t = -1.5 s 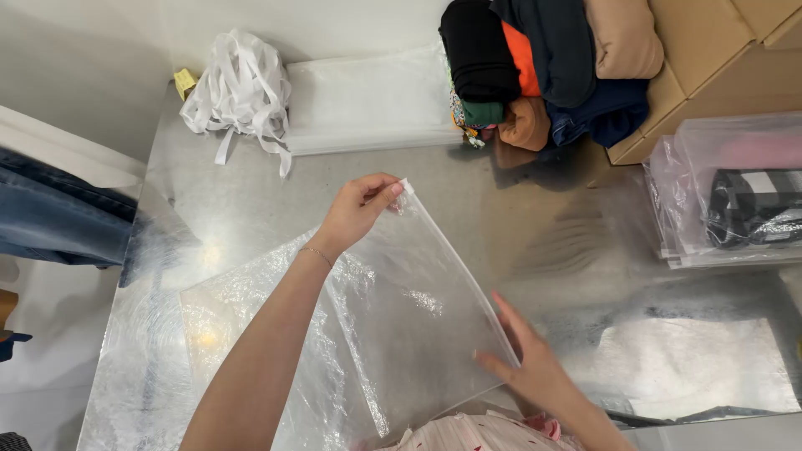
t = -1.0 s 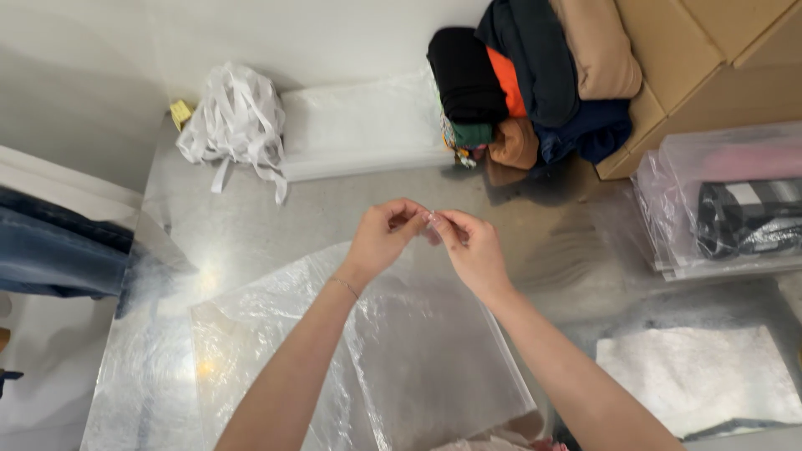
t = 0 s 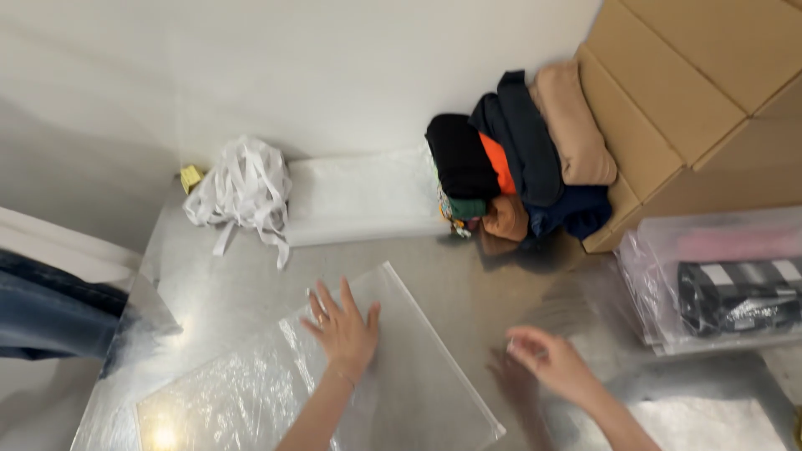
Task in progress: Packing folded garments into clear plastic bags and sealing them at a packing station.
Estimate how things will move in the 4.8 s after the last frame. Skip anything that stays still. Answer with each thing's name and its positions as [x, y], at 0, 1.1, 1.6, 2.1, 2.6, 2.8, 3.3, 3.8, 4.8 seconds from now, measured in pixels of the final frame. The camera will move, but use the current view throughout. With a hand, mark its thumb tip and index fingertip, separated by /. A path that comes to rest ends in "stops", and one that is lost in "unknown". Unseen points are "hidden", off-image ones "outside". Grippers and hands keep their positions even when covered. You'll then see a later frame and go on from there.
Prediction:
clear plastic zip bag: [320, 388] [320, 388] [320, 388] [320, 388] [303, 366] [305, 370] [293, 380] [349, 336] [305, 397]
dark gray folded garment: [526, 140] [526, 140] [476, 156] [471, 321] [526, 327] [499, 331] [507, 379] [401, 306] [207, 397]
left hand: [375, 305]/[342, 280] [372, 315]/[346, 287] [411, 259]/[393, 245] [468, 333]/[456, 323] [436, 318]/[430, 333] [431, 321]/[428, 332] [445, 340]/[440, 350] [496, 332]/[492, 344] unknown
right hand: [510, 349]/[506, 338] [521, 178]/[543, 128] [504, 217]/[517, 154] [499, 347]/[484, 332] [544, 334]/[497, 348] [518, 338]/[480, 351] [469, 374]/[458, 370] [437, 344]/[422, 317] [214, 349]/[238, 354]

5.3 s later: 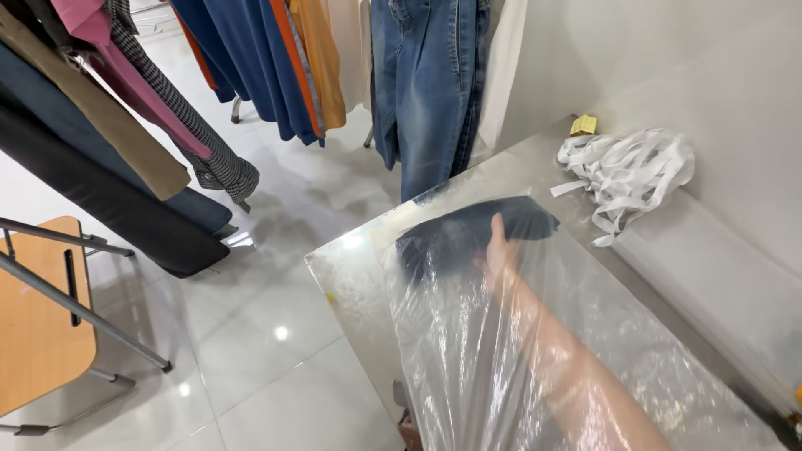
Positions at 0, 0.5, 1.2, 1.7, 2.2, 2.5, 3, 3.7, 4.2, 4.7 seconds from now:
clear plastic zip bag: [533, 345] [528, 355] [519, 376] [508, 375] [497, 393] [489, 378] [488, 382] outside outside outside
dark gray folded garment: [474, 236] [478, 254] [478, 254] [478, 254] [478, 254] [478, 254] [478, 254] [514, 421] [514, 431] [514, 431]
right hand: [498, 212]/[508, 242] [545, 296]/[537, 284] outside outside outside outside/[658, 438] [576, 393]/[554, 372] outside outside [528, 428]/[542, 378]

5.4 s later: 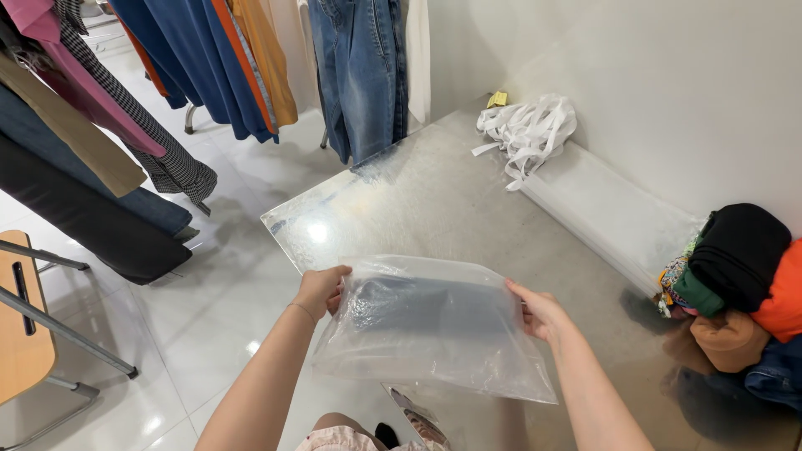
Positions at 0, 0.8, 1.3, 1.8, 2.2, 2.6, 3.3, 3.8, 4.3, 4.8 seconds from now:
clear plastic zip bag: [432, 326] [453, 320] [448, 329] [448, 329] [448, 329] [448, 329] [448, 329] [449, 331] [447, 321] [447, 321]
dark gray folded garment: [429, 306] [455, 289] stops
left hand: [352, 271]/[338, 276] [336, 347]/[359, 340] [445, 294]/[431, 259] [446, 315]/[436, 274] [445, 318]/[435, 278] [444, 321]/[433, 282] [372, 350]/[343, 326] [359, 369]/[353, 358] [450, 344]/[444, 291] [404, 338]/[375, 292]
right hand: [505, 280]/[509, 295] [545, 390]/[551, 383] [464, 296]/[480, 271] [452, 313]/[460, 279] [450, 314]/[459, 281] [447, 317]/[456, 284] [541, 354]/[559, 344] [545, 369]/[549, 371] [436, 322]/[445, 284] [493, 321]/[512, 288]

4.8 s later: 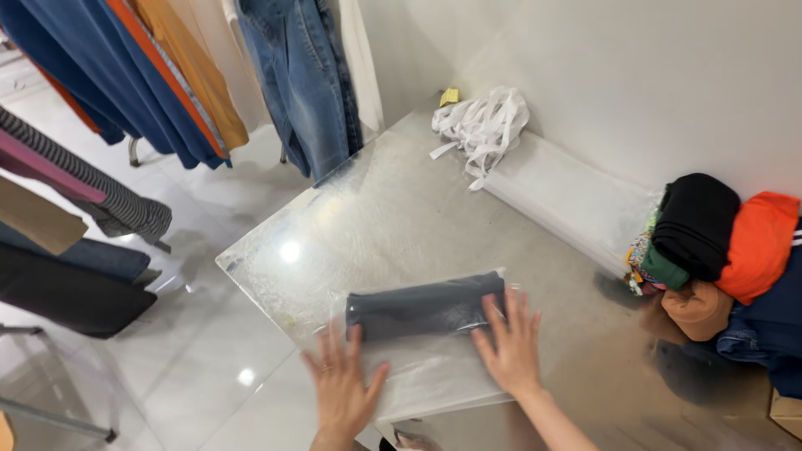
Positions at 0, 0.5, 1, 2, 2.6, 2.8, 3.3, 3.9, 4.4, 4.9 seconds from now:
clear plastic zip bag: [426, 345] [420, 353] outside outside stops
dark gray folded garment: [424, 307] [420, 313] [547, 445] outside stops
clear plastic zip bag: hidden hidden hidden hidden hidden hidden hidden [570, 207] [567, 211] [527, 301]
left hand: [388, 364]/[351, 323] [349, 339]/[322, 323] [488, 414]/[489, 406] outside outside outside/[745, 414] [449, 275]/[441, 243] [435, 255]/[432, 226] stops
right hand: [475, 331]/[489, 294] [493, 342]/[500, 342] outside outside outside outside [640, 343]/[631, 341] [578, 262]/[581, 256] [584, 255]/[582, 255] [484, 343]/[485, 348]

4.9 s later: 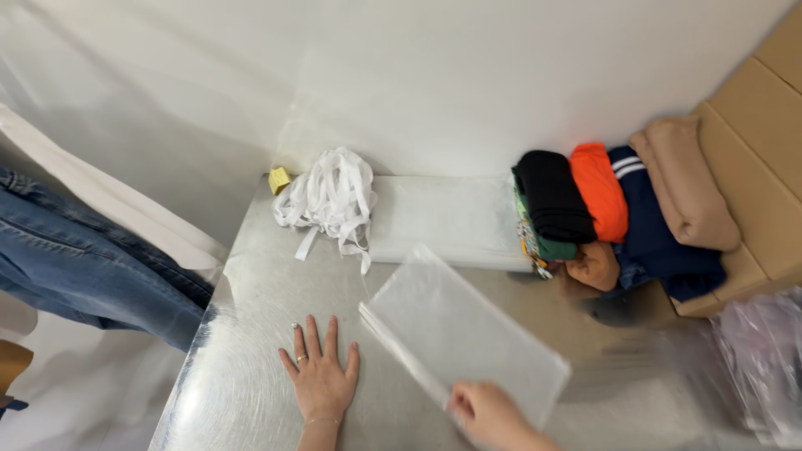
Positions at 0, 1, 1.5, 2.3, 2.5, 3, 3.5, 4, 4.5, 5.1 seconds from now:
clear plastic zip bag: [464, 336] [458, 384] [386, 409] [362, 408] [357, 400] [378, 410] [383, 414] [375, 374] stops
tan folded garment: [688, 184] [688, 184] [688, 184] [688, 184] [688, 184] [688, 184] [688, 184] [688, 184] [674, 169] [559, 324]
left hand: [354, 345]/[332, 317] [422, 424]/[400, 396] outside [535, 428]/[548, 423] [551, 444]/[554, 443] [488, 338]/[492, 342] [450, 282]/[450, 290] [451, 327]/[429, 292] [455, 343]/[438, 309] [510, 272]/[545, 293]
right hand: [453, 404]/[457, 408] outside [549, 434]/[567, 424] outside outside outside outside [625, 357]/[635, 335] [666, 227]/[689, 183] [593, 390]/[586, 329]

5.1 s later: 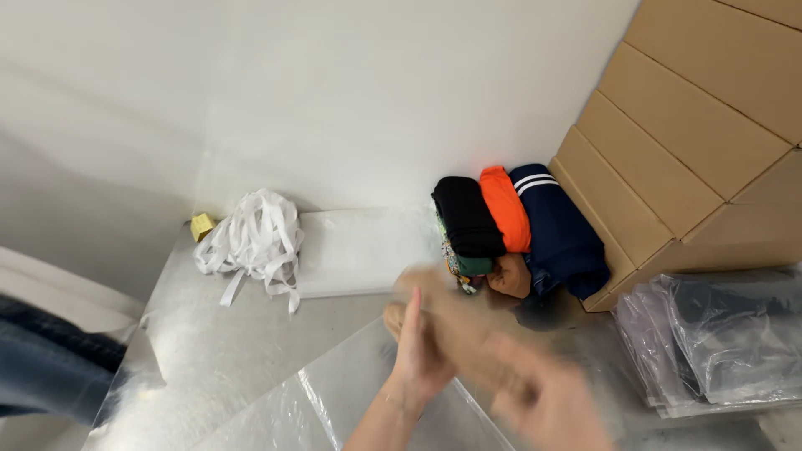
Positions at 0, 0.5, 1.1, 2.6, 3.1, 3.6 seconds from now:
clear plastic zip bag: [320, 407] [320, 407] [314, 450] outside outside [431, 374]
tan folded garment: [464, 336] [485, 437] [600, 442] [510, 448] [488, 448] [491, 408]
left hand: [419, 293]/[458, 308] [482, 430]/[476, 428] [455, 373]/[446, 374] [544, 449]/outside [495, 434]/outside outside
right hand: [507, 394]/[495, 337] outside/[475, 432] [614, 421]/[566, 416] [457, 423]/[460, 431] [465, 378]/[430, 408] [490, 391]/[476, 371]

